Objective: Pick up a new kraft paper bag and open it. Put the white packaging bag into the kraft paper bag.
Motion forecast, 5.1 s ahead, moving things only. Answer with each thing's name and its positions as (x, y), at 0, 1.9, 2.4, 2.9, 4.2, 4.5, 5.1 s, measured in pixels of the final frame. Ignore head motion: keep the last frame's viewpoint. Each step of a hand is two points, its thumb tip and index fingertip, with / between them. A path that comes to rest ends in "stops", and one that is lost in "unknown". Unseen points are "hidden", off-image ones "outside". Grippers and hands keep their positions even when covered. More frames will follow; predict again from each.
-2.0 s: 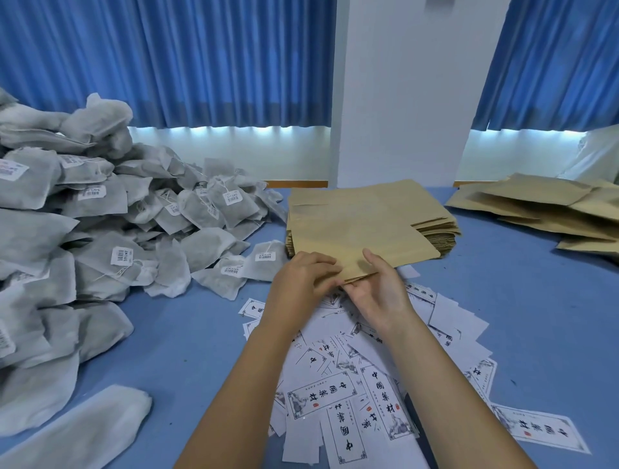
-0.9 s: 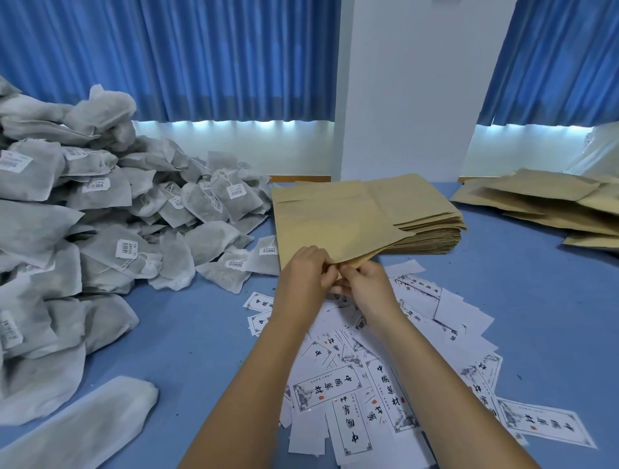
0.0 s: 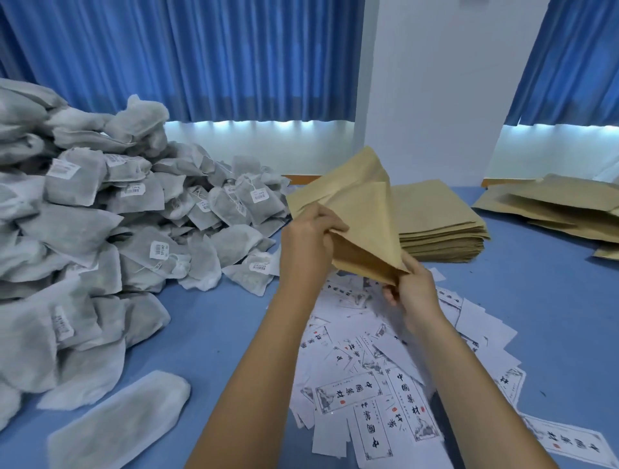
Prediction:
kraft paper bag: (356, 213) (400, 221) (379, 203) (348, 214) (373, 217) (380, 219) (369, 209)
first bunch of white sachets: (255, 271) (361, 254) (391, 247) hidden (372, 224) (381, 229) hidden
second bunch of white sachets: (219, 253) (219, 253) (219, 253) (219, 253) (287, 246) (295, 218) (348, 245)
left hand: (314, 237)/(343, 227) (365, 276)/(365, 226) (395, 217)/(384, 226) (361, 239)/(356, 240) (300, 259)/(286, 244) (301, 229)/(294, 215) (392, 239)/(383, 227)
right hand: (398, 286)/(384, 248) (401, 260)/(395, 249) (373, 256)/(372, 251) (360, 258)/(357, 247) (388, 250)/(382, 243) (395, 253)/(388, 245) (384, 256)/(376, 246)

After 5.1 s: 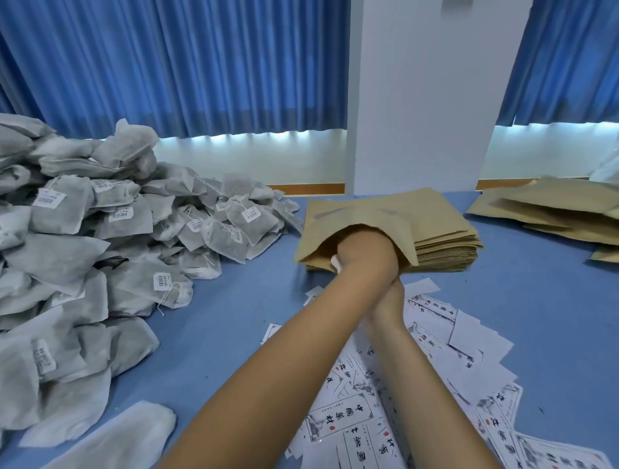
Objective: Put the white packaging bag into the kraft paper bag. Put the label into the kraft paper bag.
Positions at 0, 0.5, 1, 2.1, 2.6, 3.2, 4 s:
kraft paper bag: (358, 224) (374, 225) (377, 231) (376, 228) (382, 231) (374, 240) (351, 241)
second bunch of white sachets: (337, 262) (357, 255) (377, 248) hidden hidden hidden hidden
left hand: (382, 253)/(374, 241) (396, 254)/(399, 248) (337, 298)/(334, 303) (376, 258)/(374, 245) (372, 250)/(384, 244) (361, 265)/(370, 271) (343, 273)/(342, 271)
right hand: (375, 271)/(366, 262) (386, 269)/(386, 261) (390, 274)/(387, 265) (383, 279)/(383, 271) (389, 270)/(382, 261) (401, 254)/(395, 253) (406, 266)/(406, 270)

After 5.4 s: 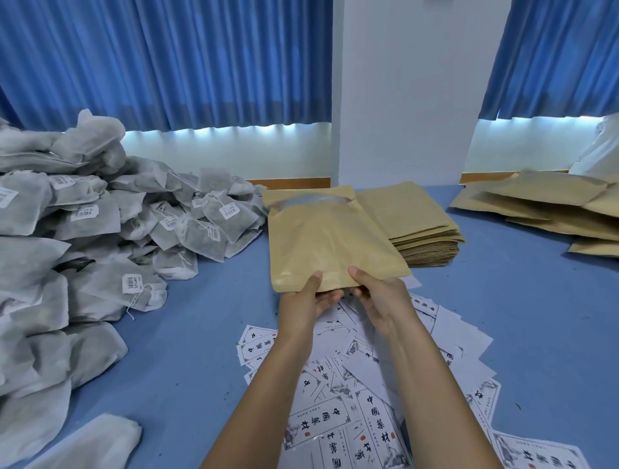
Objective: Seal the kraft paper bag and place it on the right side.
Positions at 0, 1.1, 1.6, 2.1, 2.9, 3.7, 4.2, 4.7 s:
kraft paper bag: (329, 242) (343, 238) (340, 241) (331, 237) (416, 216) (549, 186) stops
left hand: (321, 273)/(321, 270) (332, 286)/(331, 289) (305, 279)/(319, 287) (293, 285)/(306, 295) (369, 248)/(384, 240) outside (500, 249)/(513, 239) (322, 261)/(332, 252)
right hand: (347, 270)/(350, 269) (327, 279)/(332, 287) (347, 274)/(356, 268) (376, 271)/(382, 273) (511, 284)/(508, 266) outside (497, 253)/(482, 244) (322, 262)/(308, 261)

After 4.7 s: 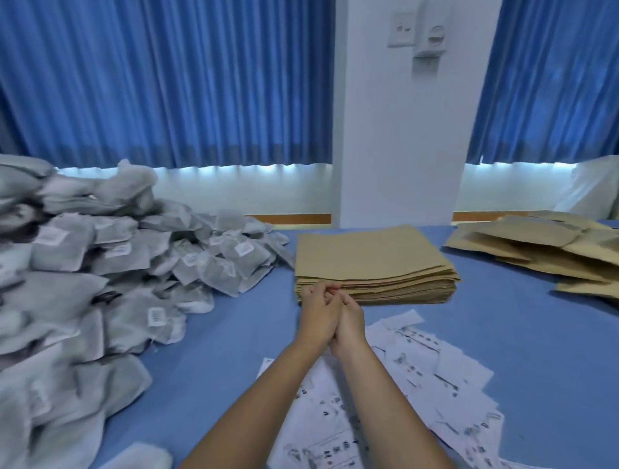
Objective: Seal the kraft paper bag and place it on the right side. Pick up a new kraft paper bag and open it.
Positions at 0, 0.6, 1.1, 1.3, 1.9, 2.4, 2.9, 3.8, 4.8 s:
heap of white sachets: (106, 285) (69, 273) (46, 275) (47, 278) (48, 285) (22, 298) (16, 305) (25, 306) (105, 315)
kraft paper bag: (369, 253) (369, 253) (369, 253) (369, 253) (369, 253) (369, 253) (369, 253) (369, 253) (340, 282)
left hand: (331, 297)/(339, 289) (172, 287)/(179, 272) (169, 239)/(165, 236) (149, 260)/(120, 245) (159, 254)/(158, 258) (144, 281)/(100, 275) (75, 271)/(54, 248) (173, 288)/(147, 282) (306, 314)/(315, 298)
right hand: (331, 298)/(319, 297) (251, 309)/(261, 283) (193, 305)/(211, 262) (195, 310)/(217, 256) (212, 316)/(231, 263) (196, 324)/(222, 266) (218, 315)/(239, 264) (237, 299)/(246, 266) (317, 318)/(312, 327)

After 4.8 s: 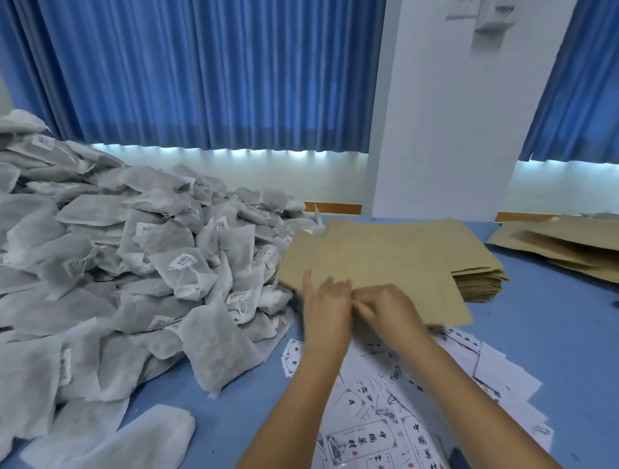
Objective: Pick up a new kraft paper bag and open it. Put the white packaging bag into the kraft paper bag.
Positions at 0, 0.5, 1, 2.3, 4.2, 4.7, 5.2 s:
kraft paper bag: (375, 271) (398, 257) (385, 267) (376, 255) (430, 266) (420, 266) (418, 263)
third bunch of white sachets: hidden hidden (323, 312) (323, 312) (347, 316) (426, 342) (420, 331)
left hand: (340, 299)/(350, 283) (313, 294)/(335, 263) (376, 318)/(381, 310) (370, 309)/(378, 309) (330, 310)/(321, 303) (423, 328)/(429, 317) (397, 303)/(414, 293)
right hand: (352, 304)/(346, 313) (446, 297)/(440, 291) (384, 320)/(375, 315) (384, 310)/(371, 312) (442, 306)/(439, 298) (418, 310)/(415, 298) (411, 312)/(416, 304)

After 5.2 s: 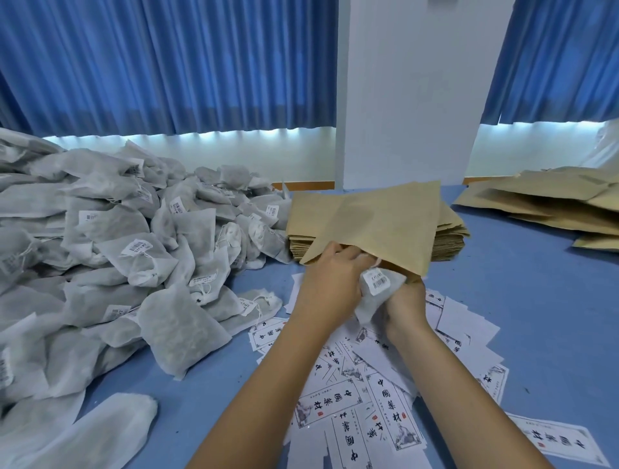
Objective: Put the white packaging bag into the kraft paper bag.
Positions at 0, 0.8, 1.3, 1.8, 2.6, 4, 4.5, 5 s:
kraft paper bag: (382, 227) (339, 231) (367, 232) (371, 233) (367, 228) (378, 230) (355, 223) (382, 229)
third bunch of white sachets: (375, 289) (374, 260) (374, 244) (378, 248) hidden hidden hidden hidden
fourth bunch of white sachets: (244, 308) (244, 308) (249, 305) (270, 299) (385, 272) (401, 273) (392, 256) (385, 241)
left hand: (357, 266)/(375, 255) (363, 277)/(368, 277) (263, 303)/(223, 284) (290, 310)/(260, 274) (369, 258)/(362, 251) (386, 291)/(392, 273) (355, 224)/(348, 212) (358, 333)/(350, 302)
right hand: (374, 275)/(378, 267) (381, 295)/(375, 275) (382, 274)/(382, 259) (384, 275)/(389, 261) (384, 286)/(379, 266) (384, 278)/(385, 271) (366, 281)/(361, 260) (394, 270)/(394, 259)

